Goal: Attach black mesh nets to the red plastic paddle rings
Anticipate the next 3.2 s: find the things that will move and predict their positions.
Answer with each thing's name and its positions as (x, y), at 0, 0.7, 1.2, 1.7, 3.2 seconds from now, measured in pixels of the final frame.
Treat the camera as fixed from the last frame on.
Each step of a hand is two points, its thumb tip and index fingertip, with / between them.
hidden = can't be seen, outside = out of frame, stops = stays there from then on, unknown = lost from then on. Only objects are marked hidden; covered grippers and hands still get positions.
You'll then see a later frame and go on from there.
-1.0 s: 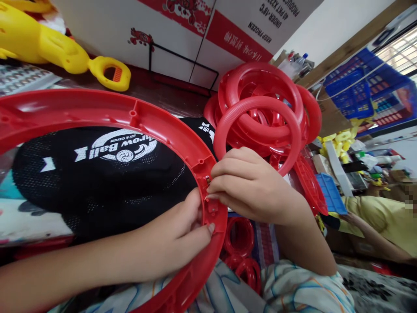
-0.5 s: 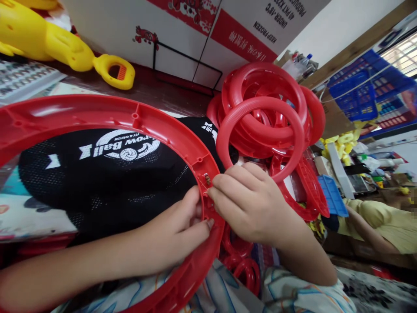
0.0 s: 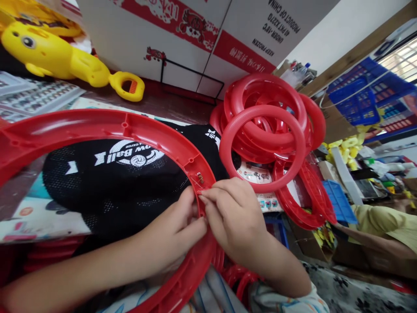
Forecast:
red plastic paddle ring with pegs: (94, 222) (65, 219) (64, 211) (97, 178) (145, 174)
left hand: (209, 213)/(209, 203) (203, 196)/(196, 183) (211, 189)/(194, 171) (214, 147)/(201, 135) (54, 154)/(91, 149)
right hand: (210, 198)/(202, 199) (185, 215)/(188, 182) (183, 198)/(187, 170) (209, 217)/(202, 183) (235, 170)/(250, 156)

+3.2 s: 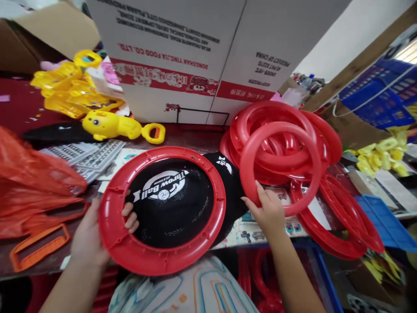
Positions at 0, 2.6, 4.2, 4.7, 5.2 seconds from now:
red plastic paddle ring with pegs: (164, 209) hidden (186, 184) stops
black Throw Ball mesh net: (227, 178) (243, 203) hidden hidden (177, 217)
right hand: (243, 197)/(256, 181) (290, 161)/(273, 168) unknown

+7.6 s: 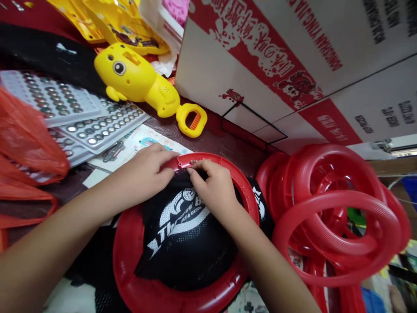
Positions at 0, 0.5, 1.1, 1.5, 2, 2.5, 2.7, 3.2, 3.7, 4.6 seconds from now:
red plastic paddle ring with pegs: (186, 235) (192, 252) (192, 248) (191, 247) (190, 248) (189, 249) (188, 249) (186, 247) (183, 249) (183, 247)
black Throw Ball mesh net: (186, 228) (192, 244) (192, 238) (194, 239) stops
left hand: (171, 166)/(179, 157) (195, 178)/(193, 178) (191, 180)/(189, 185) (192, 180)/(194, 179) (190, 184)/(202, 178) (190, 185)/(203, 176) (191, 185)/(201, 175) (189, 187)/(201, 177) stops
right hand: (190, 170)/(188, 171) (198, 186)/(195, 185) (201, 180)/(197, 181) (210, 185)/(206, 184) (211, 176)/(212, 181) (210, 174)/(212, 181) (214, 176)/(215, 184) (223, 178)/(220, 184) (223, 178)/(221, 184) (234, 182)/(231, 192)

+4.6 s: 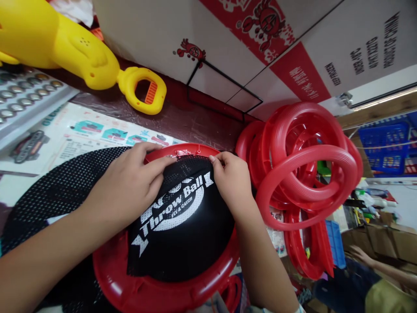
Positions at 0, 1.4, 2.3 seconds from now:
left hand: (160, 169)/(173, 157) (213, 149)/(208, 147) (329, 277)/(280, 245)
right hand: (213, 156)/(212, 166) (217, 166)/(213, 175) (319, 254)/(287, 251)

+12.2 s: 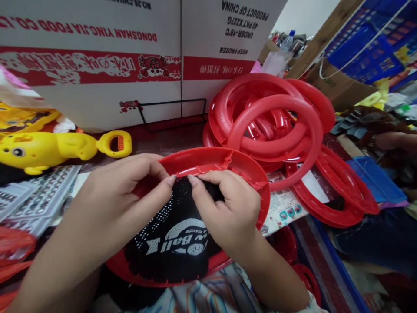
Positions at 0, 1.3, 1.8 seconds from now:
red plastic paddle ring with pegs: (186, 217) (183, 230) (187, 228)
black Throw Ball mesh net: (179, 230) (179, 242) (182, 240)
left hand: (171, 176)/(166, 186) (167, 188)/(164, 192) (165, 187)/(165, 188)
right hand: (195, 175)/(195, 180) (202, 165)/(205, 177) (225, 180)/(220, 173)

